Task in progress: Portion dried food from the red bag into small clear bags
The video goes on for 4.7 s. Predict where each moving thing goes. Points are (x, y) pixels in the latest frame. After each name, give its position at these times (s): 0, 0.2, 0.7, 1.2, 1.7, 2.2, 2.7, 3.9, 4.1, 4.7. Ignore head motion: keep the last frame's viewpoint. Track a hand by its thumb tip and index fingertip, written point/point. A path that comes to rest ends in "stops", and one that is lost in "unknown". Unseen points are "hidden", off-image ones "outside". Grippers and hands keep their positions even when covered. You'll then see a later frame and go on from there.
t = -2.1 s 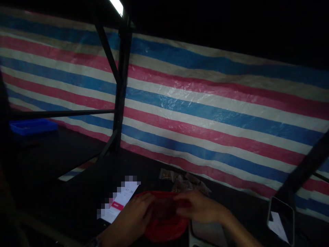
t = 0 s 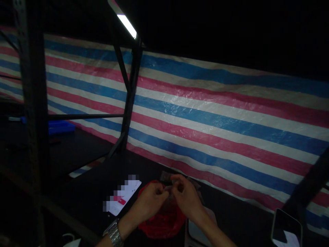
small clear bag: (169, 194) (167, 184) (169, 188) (169, 199) (173, 192) (213, 205) stops
small clear bag: hidden hidden hidden hidden hidden hidden (187, 187) (164, 187) (164, 187) (164, 196)
left hand: (173, 192)/(164, 199) (169, 176)/(171, 194) (173, 191)/(172, 185) (169, 204)/(173, 191) (167, 199)/(172, 187) (163, 183)/(167, 176) (164, 185)/(169, 179) (163, 173)/(166, 189) (166, 179)/(168, 182) (167, 208)/(173, 190)
right hand: (172, 188)/(169, 179) (174, 184)/(167, 179) (181, 192)/(174, 183) (174, 190)/(168, 190) (183, 184)/(177, 183) (205, 189)/(206, 184) (187, 183)/(189, 180) (171, 191)/(167, 193) (173, 201)/(168, 202) (171, 187)/(166, 190)

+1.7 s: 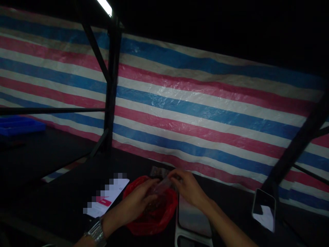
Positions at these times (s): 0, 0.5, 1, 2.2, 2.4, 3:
small clear bag: (162, 186) (202, 194) stops
small clear bag: hidden hidden (177, 180) (151, 183) (152, 182) (153, 192)
left hand: (155, 195)/(161, 182) (150, 179)/(155, 171) (152, 181)/(157, 174) (148, 169)/(154, 185) (153, 175)/(156, 178) (155, 203)/(161, 185)
right hand: (172, 177)/(166, 177) (194, 180)/(196, 175) (177, 175)/(179, 173) (159, 186)/(155, 188) (162, 195)/(156, 197) (160, 181)/(154, 186)

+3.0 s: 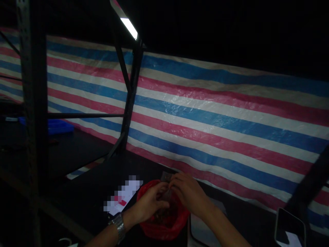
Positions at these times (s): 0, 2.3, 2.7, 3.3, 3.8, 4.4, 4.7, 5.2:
small clear bag: hidden (184, 184) (182, 184) (172, 192) (167, 195) (169, 194) (167, 190) (170, 186)
left hand: (169, 208)/(175, 190) (165, 182)/(169, 181) (178, 183)/(178, 189) (178, 182)/(172, 189) (175, 187)/(169, 194) (171, 191)/(164, 196) (167, 181)/(165, 195) (173, 188)/(171, 183)
right hand: (174, 186)/(168, 190) (184, 175)/(186, 181) (186, 176)/(185, 180) (173, 187)/(171, 193) (169, 193)/(166, 196) (175, 190)/(174, 193) (174, 187)/(170, 190) (181, 190)/(173, 187)

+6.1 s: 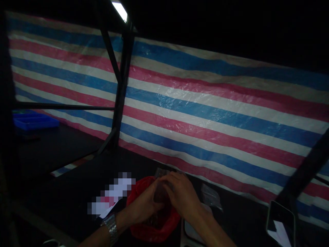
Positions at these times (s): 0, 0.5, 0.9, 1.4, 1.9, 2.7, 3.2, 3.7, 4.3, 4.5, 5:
small clear bag: (160, 192) (161, 193) (164, 189) (209, 195) hidden hidden hidden hidden hidden hidden hidden
small clear bag: hidden hidden hidden hidden (179, 183) (160, 192) (161, 193) (154, 189) (162, 189) (161, 192) (161, 195)
left hand: (165, 207)/(171, 183) (170, 205)/(174, 187) (163, 211)/(166, 179) (159, 191)/(159, 172) (166, 188)/(167, 184) (159, 184)/(159, 193) (163, 192)/(153, 198) (161, 177)/(163, 180) (168, 201)/(173, 179) (164, 206)/(172, 184) (163, 208)/(170, 188)
right hand: (164, 185)/(156, 182) (167, 187)/(156, 184) (171, 180)/(167, 175) (210, 186)/(208, 187) (183, 179)/(185, 187) (159, 187)/(157, 196) (168, 184)/(167, 187) (166, 199)/(159, 199) (167, 182)/(160, 182) (168, 183)/(160, 184) (166, 182)/(155, 182)

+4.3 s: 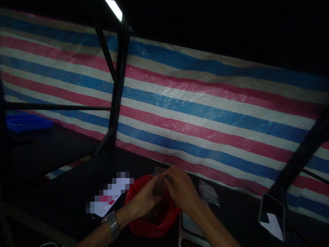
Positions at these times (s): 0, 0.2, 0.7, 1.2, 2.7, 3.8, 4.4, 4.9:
small clear bag: hidden hidden hidden hidden (172, 179) (151, 189) (159, 189) (186, 167)
left hand: (166, 198)/(171, 176) (162, 203)/(170, 181) (162, 204)/(168, 186) (164, 203)/(169, 183) (174, 175)/(173, 181) (157, 173)/(160, 180) (167, 199)/(169, 179) (161, 192)/(159, 170)
right hand: (165, 180)/(158, 179) (166, 181)/(158, 182) (164, 180)/(153, 180) (165, 182)/(155, 181) (173, 174)/(173, 183) (163, 197)/(156, 201) (164, 182)/(157, 182) (194, 162)/(192, 157)

